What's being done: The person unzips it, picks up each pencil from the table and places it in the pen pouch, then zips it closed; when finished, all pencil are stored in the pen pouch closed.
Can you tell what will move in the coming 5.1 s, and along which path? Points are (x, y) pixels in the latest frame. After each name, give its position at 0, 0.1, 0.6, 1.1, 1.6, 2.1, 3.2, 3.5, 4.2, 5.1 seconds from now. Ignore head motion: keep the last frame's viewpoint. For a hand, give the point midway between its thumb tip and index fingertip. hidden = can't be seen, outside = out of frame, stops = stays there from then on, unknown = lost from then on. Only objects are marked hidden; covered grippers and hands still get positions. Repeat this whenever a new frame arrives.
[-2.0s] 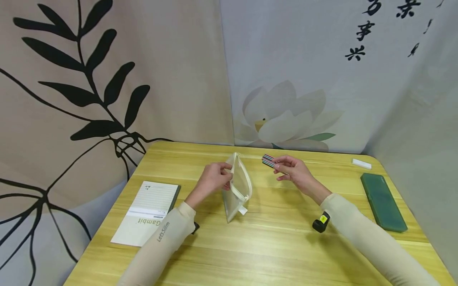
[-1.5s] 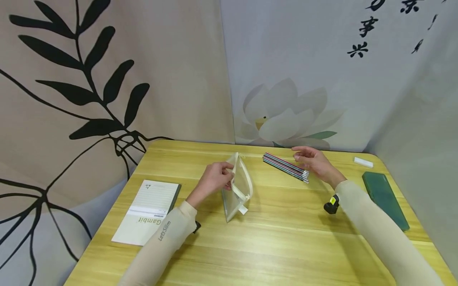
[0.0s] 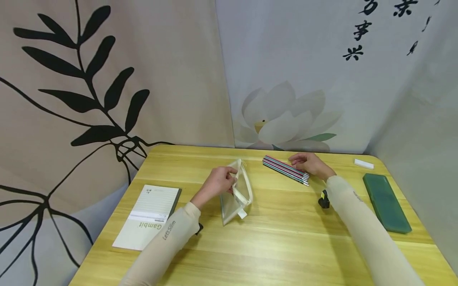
translucent cream zippered pen pouch: (235, 193) (235, 193) (235, 194) (234, 194) (234, 194) (234, 194) (235, 193) (235, 193) (235, 197) (239, 204)
red striped pencil: (287, 165) (287, 165) (287, 165) (288, 164) (288, 164) (291, 163) (270, 167) (264, 178) (260, 188) (253, 192)
right hand: (287, 163) (287, 163) (289, 163) (289, 162) (287, 161) (286, 163) (266, 166) (260, 176) (254, 186) (244, 183)

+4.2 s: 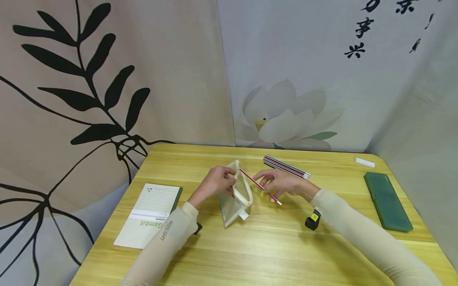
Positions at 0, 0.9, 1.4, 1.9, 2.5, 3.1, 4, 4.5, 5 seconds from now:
red striped pencil: (260, 187) (254, 191) (250, 190) (248, 191) hidden hidden hidden hidden hidden
right hand: (254, 185) (245, 182) (242, 181) (240, 183) (239, 186) (240, 187) (280, 160) (285, 156) (284, 159)

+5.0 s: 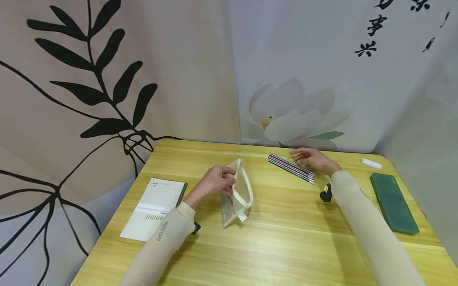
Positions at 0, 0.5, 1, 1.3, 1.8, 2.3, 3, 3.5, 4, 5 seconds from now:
teal striped pencil: (292, 164) (292, 164) (292, 164) (292, 164) (297, 163) (300, 164) (300, 164) (300, 163) (295, 157) (269, 187)
right hand: (290, 158) (291, 160) (291, 162) (291, 161) (293, 161) (295, 163) (293, 164) (293, 163) (290, 157) (262, 183)

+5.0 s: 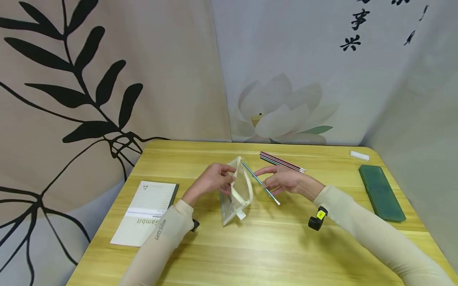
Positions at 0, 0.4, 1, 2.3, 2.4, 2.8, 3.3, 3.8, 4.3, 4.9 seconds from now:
teal striped pencil: (260, 184) (254, 187) (246, 185) hidden hidden hidden hidden hidden hidden hidden
right hand: (254, 181) (246, 180) (240, 178) (235, 182) (235, 183) (238, 178) (263, 163) (282, 154) stops

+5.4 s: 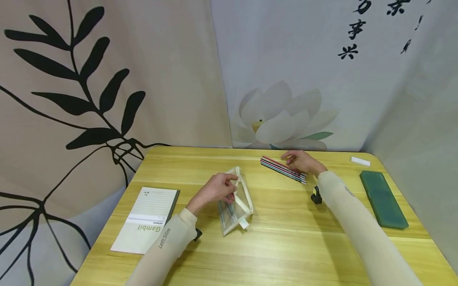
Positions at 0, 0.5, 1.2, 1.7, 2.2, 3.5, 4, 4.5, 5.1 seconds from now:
red striped pencil: (284, 165) (285, 163) (285, 163) (285, 164) (287, 159) (262, 185) (257, 197) (250, 197) (244, 194)
right hand: (281, 163) (281, 162) (280, 163) (281, 163) (281, 159) (255, 181) (248, 191) (239, 187) (235, 187)

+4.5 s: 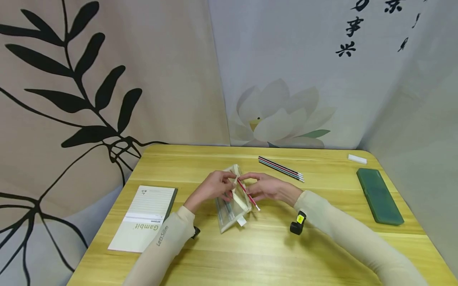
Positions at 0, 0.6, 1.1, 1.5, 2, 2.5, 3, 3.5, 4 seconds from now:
right hand: (238, 185) (233, 185) (232, 188) (232, 189) (245, 180) (265, 163) (276, 159) stops

